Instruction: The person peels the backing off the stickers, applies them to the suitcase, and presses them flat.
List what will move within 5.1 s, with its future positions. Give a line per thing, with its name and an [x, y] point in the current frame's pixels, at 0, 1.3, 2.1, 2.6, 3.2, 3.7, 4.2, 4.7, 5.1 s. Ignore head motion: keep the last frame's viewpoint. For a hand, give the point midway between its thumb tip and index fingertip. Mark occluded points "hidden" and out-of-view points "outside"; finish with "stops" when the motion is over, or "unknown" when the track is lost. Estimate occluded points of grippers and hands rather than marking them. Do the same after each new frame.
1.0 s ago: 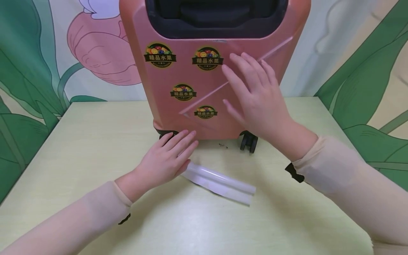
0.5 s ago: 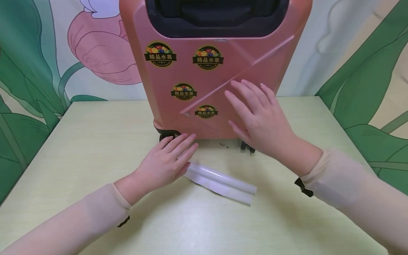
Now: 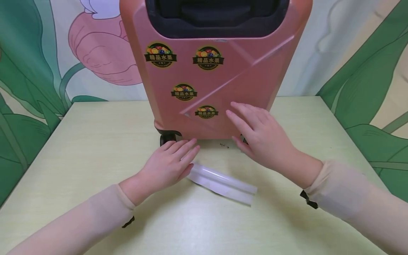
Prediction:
white sticker backing sheet: [219, 183] [219, 183] [216, 174] [212, 173] [219, 167] [225, 169] [215, 181] [217, 183] [219, 184]
round black and gold fruit sticker: hidden hidden hidden hidden [208, 164] [215, 166] [218, 168] [220, 168] [217, 171]
round black and gold fruit sticker: hidden hidden hidden hidden [229, 157] [240, 155] [234, 156] [232, 158] [229, 161]
left hand: [197, 154] [197, 160] [194, 155] [191, 154] [202, 165] [207, 170] [212, 176] stops
right hand: [228, 125] [221, 170] [223, 167] [225, 166] [231, 164] [217, 173] [216, 174] stops

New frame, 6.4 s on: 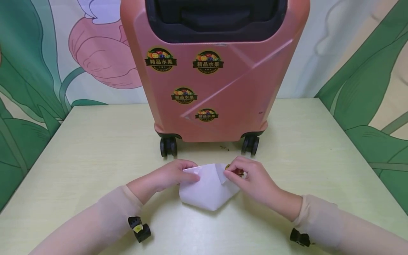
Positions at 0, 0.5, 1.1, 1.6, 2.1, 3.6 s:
white sticker backing sheet: [209, 186] [211, 177] [221, 187] stops
round black and gold fruit sticker: [222, 174] [223, 169] [222, 163] [224, 153] [224, 151] [244, 119]
left hand: [201, 173] [196, 167] [212, 166] [220, 159] [215, 154] [225, 63]
right hand: [224, 173] [229, 167] [229, 160] [220, 163] [225, 154] [252, 125]

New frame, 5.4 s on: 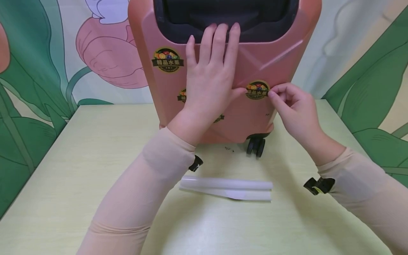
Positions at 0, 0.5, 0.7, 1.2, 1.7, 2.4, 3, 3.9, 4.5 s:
right hand: [264, 97] [265, 96] [269, 96] [236, 119] [240, 115] [257, 110] [234, 112] [254, 107] [237, 105]

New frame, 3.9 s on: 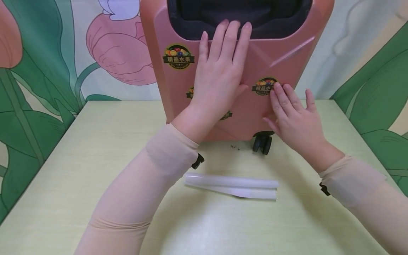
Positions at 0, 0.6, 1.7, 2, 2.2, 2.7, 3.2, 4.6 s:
right hand: [262, 106] [245, 104] [259, 96] [243, 108] [245, 108] [266, 107] [242, 102] [258, 129]

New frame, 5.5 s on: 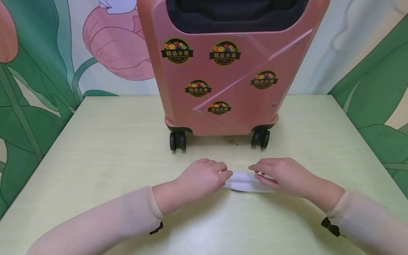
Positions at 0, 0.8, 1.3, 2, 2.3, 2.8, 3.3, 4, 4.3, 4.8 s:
white sticker backing sheet: [232, 181] [231, 180] [227, 184] [237, 186] [239, 191] [236, 192] [230, 190] [224, 171] [224, 170] [225, 166]
round black and gold fruit sticker: hidden hidden [241, 174] [239, 164] [238, 166] [237, 170] [238, 169] [245, 168] [245, 164] [241, 150]
left hand: [223, 174] [222, 187] [228, 177] [236, 175] [239, 175] [237, 178] [229, 177] [220, 160] [225, 156] [244, 158]
right hand: [249, 170] [250, 183] [246, 162] [239, 171] [240, 173] [240, 174] [245, 170] [250, 163] [251, 160] [247, 155]

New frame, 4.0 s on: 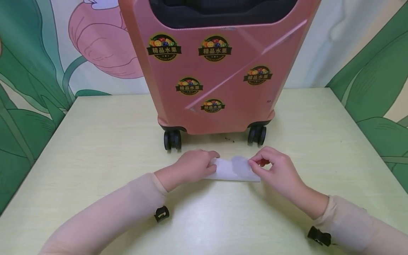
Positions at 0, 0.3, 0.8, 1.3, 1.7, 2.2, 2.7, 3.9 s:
round black and gold fruit sticker: [241, 166] [241, 163] [236, 149] [239, 141] [237, 140] [236, 136] [245, 122] [246, 110]
left hand: [216, 159] [221, 155] [239, 157] [234, 149] [226, 144] [225, 139] [223, 137] [233, 50]
right hand: [246, 162] [247, 159] [243, 153] [233, 154] [244, 138] [245, 139] [253, 127] [254, 116]

